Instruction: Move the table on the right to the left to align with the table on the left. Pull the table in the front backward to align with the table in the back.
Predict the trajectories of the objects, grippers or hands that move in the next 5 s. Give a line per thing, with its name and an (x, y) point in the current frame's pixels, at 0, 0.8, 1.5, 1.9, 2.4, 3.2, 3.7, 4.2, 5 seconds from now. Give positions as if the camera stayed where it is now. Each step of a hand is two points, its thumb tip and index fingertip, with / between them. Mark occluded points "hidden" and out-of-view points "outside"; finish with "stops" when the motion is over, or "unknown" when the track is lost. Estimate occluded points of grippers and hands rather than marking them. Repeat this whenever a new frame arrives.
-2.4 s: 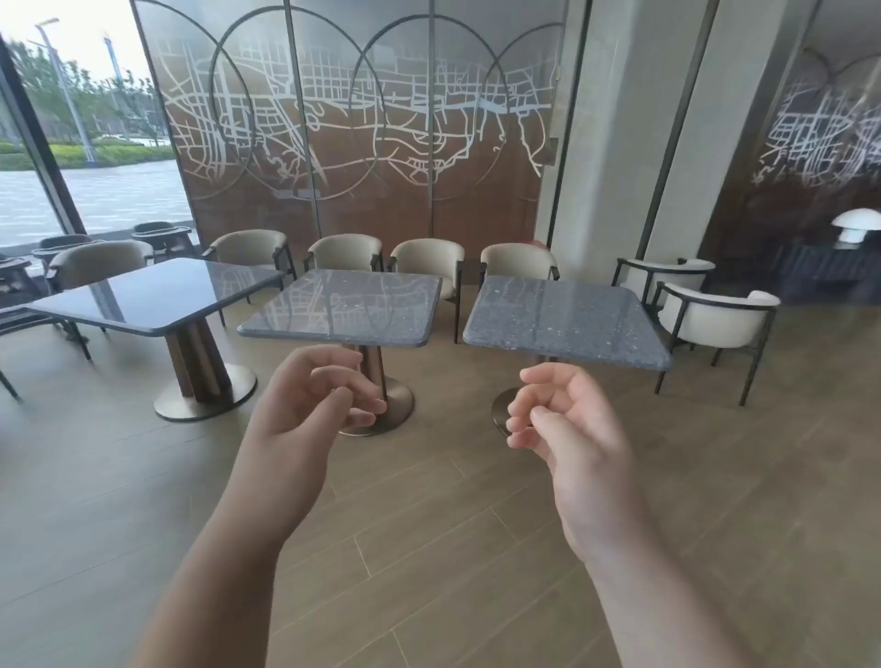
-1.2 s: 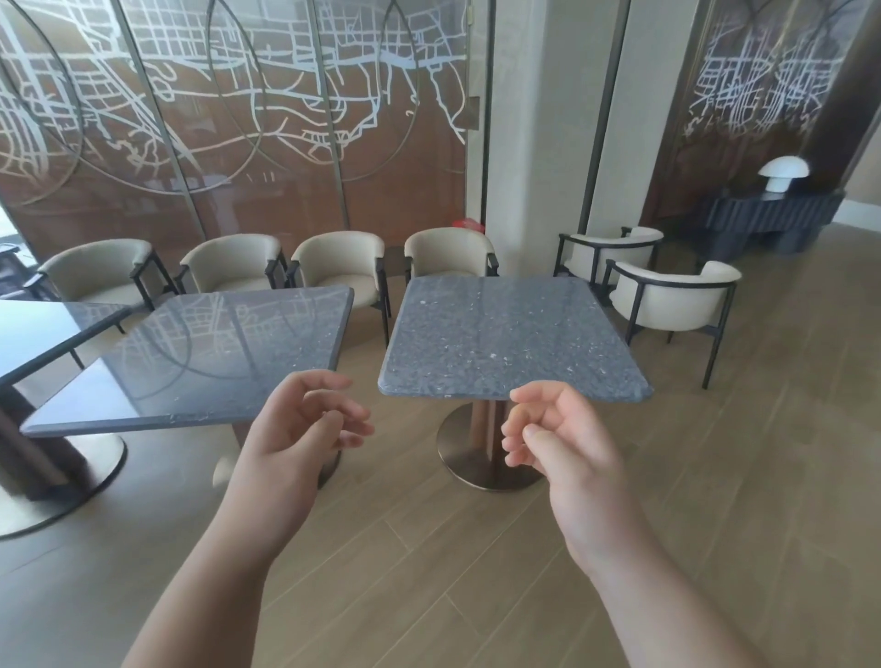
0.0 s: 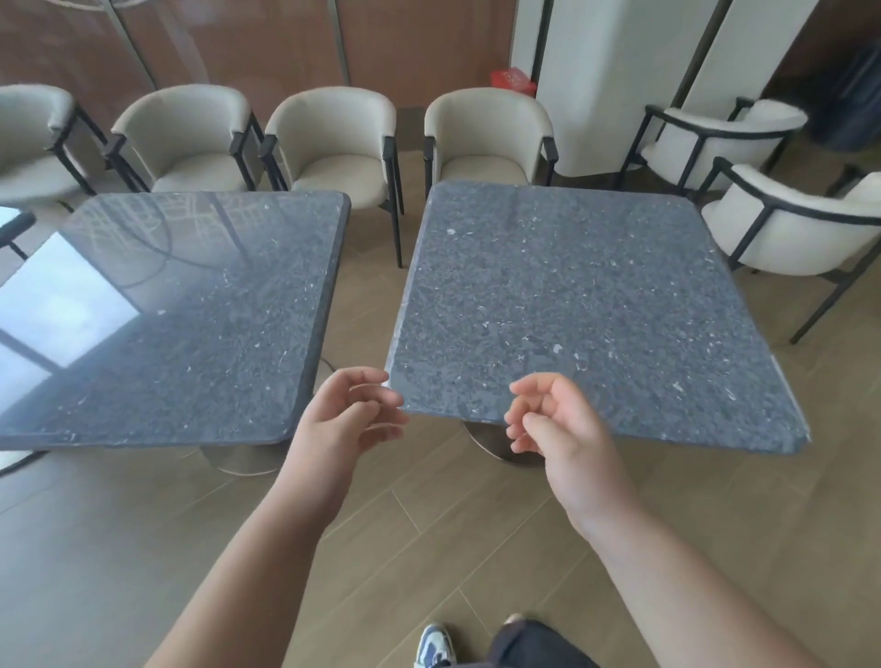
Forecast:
dark speckled square pedestal table: (578, 296) (578, 296) (558, 293) (564, 290) (559, 293) (562, 290) (548, 307) stops
left hand: (372, 413)/(386, 385) (423, 416)/(426, 424) (409, 382)/(411, 395) (410, 384)/(409, 400) (417, 407)/(417, 425) (426, 413)/(416, 417) (446, 341)/(456, 332) (689, 334)/(713, 326) outside
right hand: (529, 422)/(510, 396) (518, 427)/(507, 418) (494, 388)/(486, 399) (496, 389)/(491, 407) (509, 406)/(500, 424) (524, 430)/(520, 445) (572, 393)/(569, 372) (861, 439)/(869, 410) outside

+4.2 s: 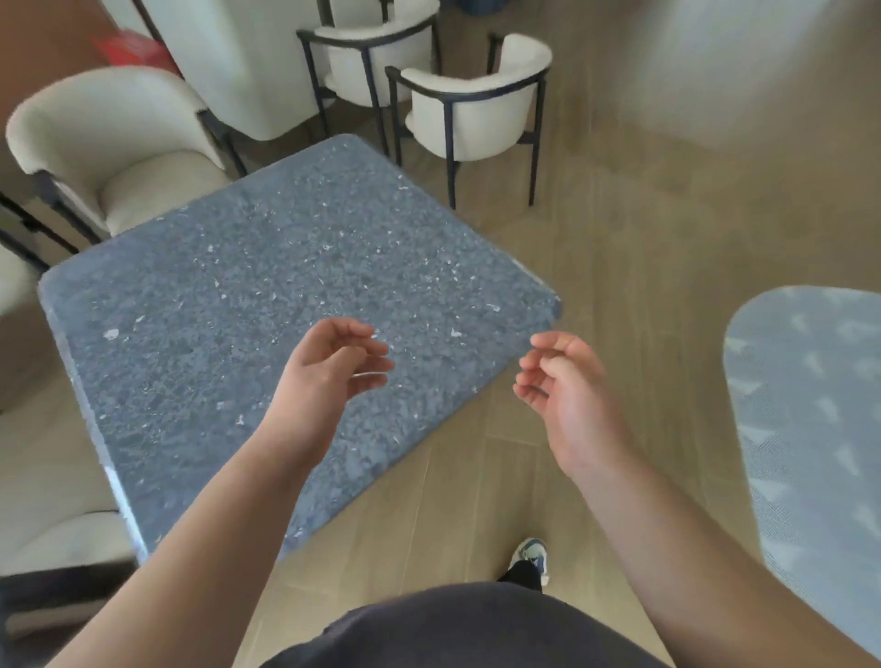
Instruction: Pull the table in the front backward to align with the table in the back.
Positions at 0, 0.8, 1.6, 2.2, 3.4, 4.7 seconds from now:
dark speckled square pedestal table: (282, 310) (282, 310) (282, 310) (282, 310) (282, 310) (306, 341)
left hand: (354, 356)/(369, 336) (682, 210)/(689, 198) (635, 79)/(635, 72) (551, 78)/(552, 58) (475, 184)/(470, 187) (456, 229)/(439, 249)
right hand: (542, 370)/(532, 344) (836, 245)/(827, 223) (756, 63)/(749, 46) (624, 11)/(616, 1) (416, 148)/(418, 150) (428, 203)/(397, 202)

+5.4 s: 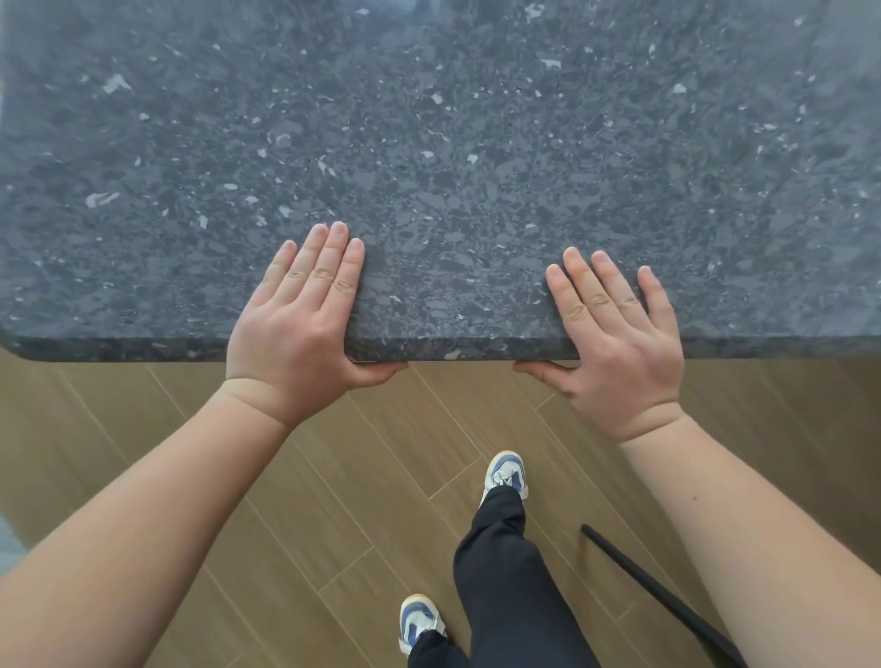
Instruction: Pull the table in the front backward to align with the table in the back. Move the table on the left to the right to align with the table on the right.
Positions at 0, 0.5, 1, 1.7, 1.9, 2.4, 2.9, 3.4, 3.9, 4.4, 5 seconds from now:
dark speckled square pedestal table: (461, 90) (464, 20) outside outside outside outside outside stops
left hand: (400, 339)/(340, 237) (412, 282)/(353, 175) (415, 254)/(355, 145) (412, 222)/(350, 109) (413, 225)/(354, 106) (425, 234)/(363, 99) (503, 141)/(524, 9) unknown
right hand: (517, 348)/(566, 266) (529, 286)/(576, 198) (532, 256)/(576, 168) (524, 224)/(569, 133) (526, 223)/(569, 132) (570, 215)/(573, 121) outside unknown

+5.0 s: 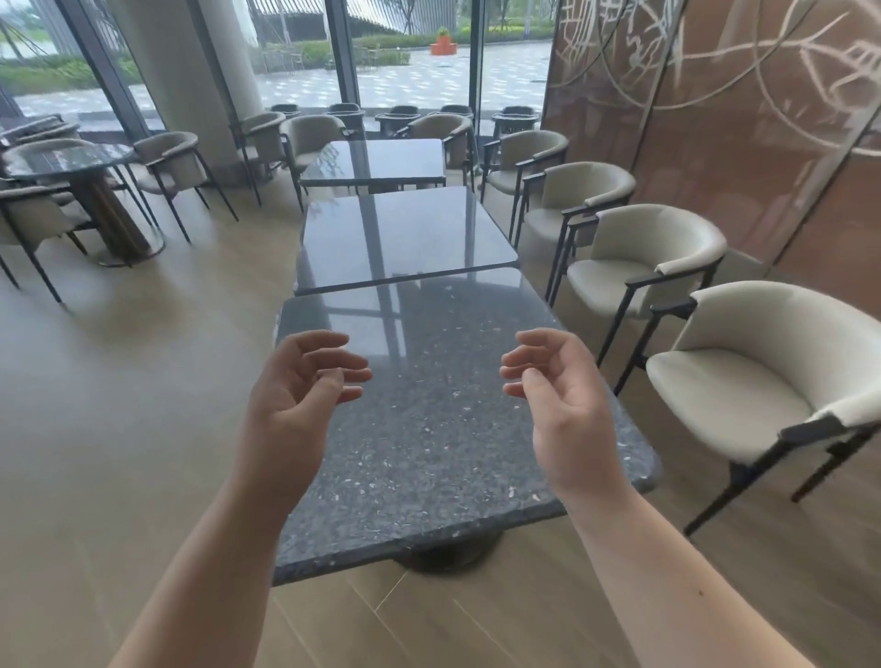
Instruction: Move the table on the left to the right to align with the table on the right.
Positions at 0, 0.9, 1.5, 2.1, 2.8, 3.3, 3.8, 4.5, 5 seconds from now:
dark speckled square pedestal table: (434, 397) (434, 397) (434, 397) (434, 397) (434, 397) (434, 397) (434, 397) (447, 382) (442, 379)
left hand: (329, 374)/(343, 347) (669, 283)/(678, 268) (690, 253)/(697, 241) (673, 250)/(667, 240) (558, 241)/(553, 232) (518, 237)/(509, 231) (543, 289)/(536, 285) (546, 332)/(552, 346) (544, 341)/(545, 347)
right hand: (526, 370)/(515, 345) (785, 298)/(777, 279) (784, 258)/(775, 244) (728, 234)/(719, 225) (580, 217)/(571, 211) (511, 215)/(504, 209) (525, 259)/(519, 260) (516, 275)/(520, 289) (508, 279)/(514, 287)

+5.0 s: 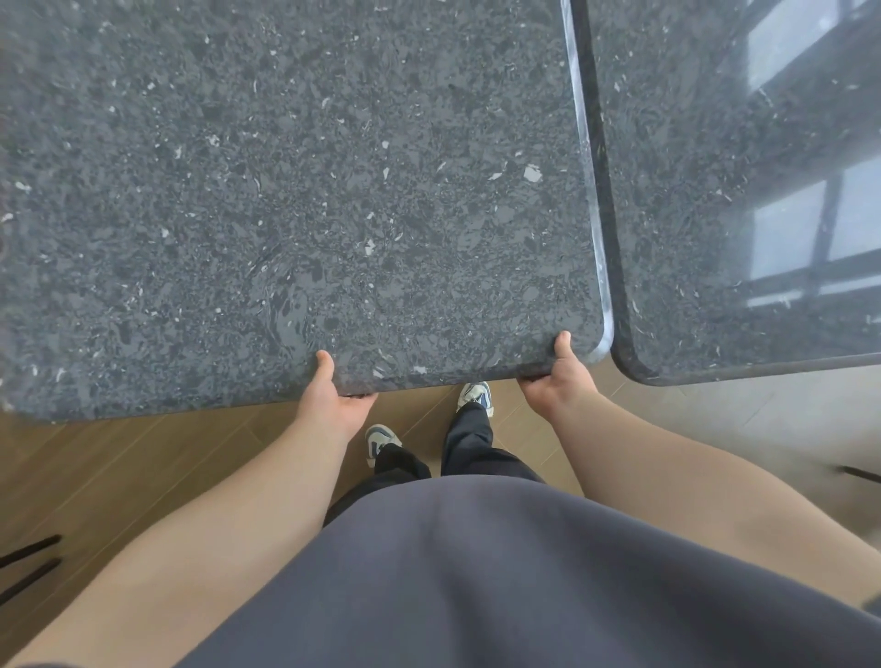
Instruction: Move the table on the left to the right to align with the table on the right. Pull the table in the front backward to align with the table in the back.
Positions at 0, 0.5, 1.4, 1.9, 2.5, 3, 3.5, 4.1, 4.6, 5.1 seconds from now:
left hand: (329, 344)/(349, 357) (332, 349)/(351, 357) (322, 359)/(338, 366) (325, 361)/(341, 369) (342, 358)/(363, 353) (232, 214)/(251, 197) outside outside outside outside
right hand: (552, 326)/(534, 340) (551, 335)/(538, 346) (541, 348)/(530, 358) (543, 348)/(525, 359) (554, 356)/(548, 358) (592, 289)/(576, 267) (585, 213)/(602, 155) (132, 120)/(78, 53) outside outside

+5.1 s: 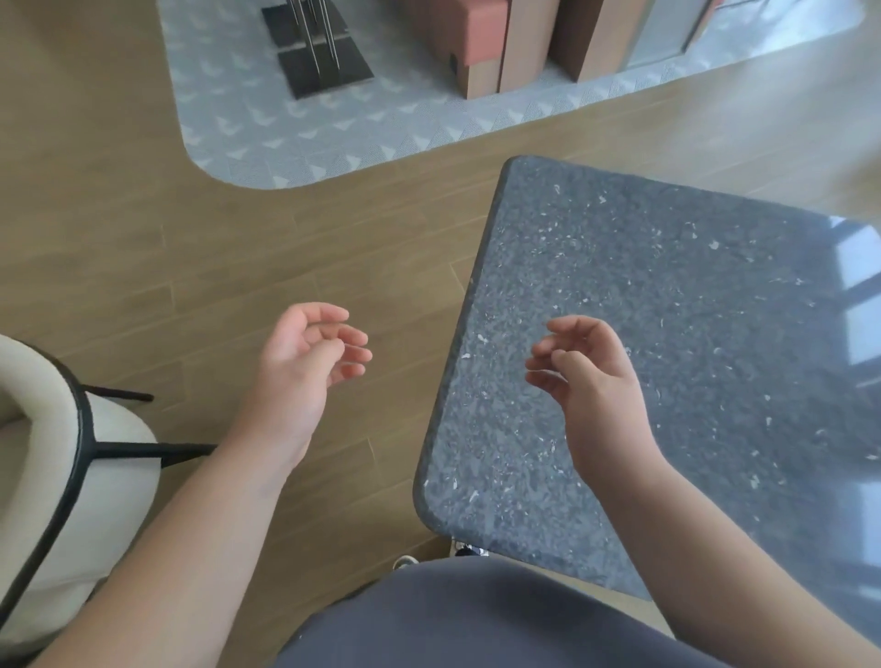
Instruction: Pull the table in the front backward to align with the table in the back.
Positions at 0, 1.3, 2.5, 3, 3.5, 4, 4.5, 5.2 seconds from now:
dark speckled square pedestal table: (674, 365) (674, 365) (674, 365) (658, 351) (619, 353) (605, 356) (628, 326) (608, 260)
left hand: (329, 351)/(346, 322) (279, 178)/(295, 165) (424, 313)/(425, 326) (496, 343)/(484, 362) (496, 313)/(478, 336) (498, 318)/(475, 337) (502, 317)/(484, 351) (496, 264)/(495, 273)
right hand: (558, 364)/(547, 331) (403, 266)/(403, 237) (370, 431)/(385, 431) (454, 493)/(452, 478) (455, 501)/(438, 497) (463, 513)/(444, 507) (466, 506)/(454, 494) (453, 432)/(467, 421)

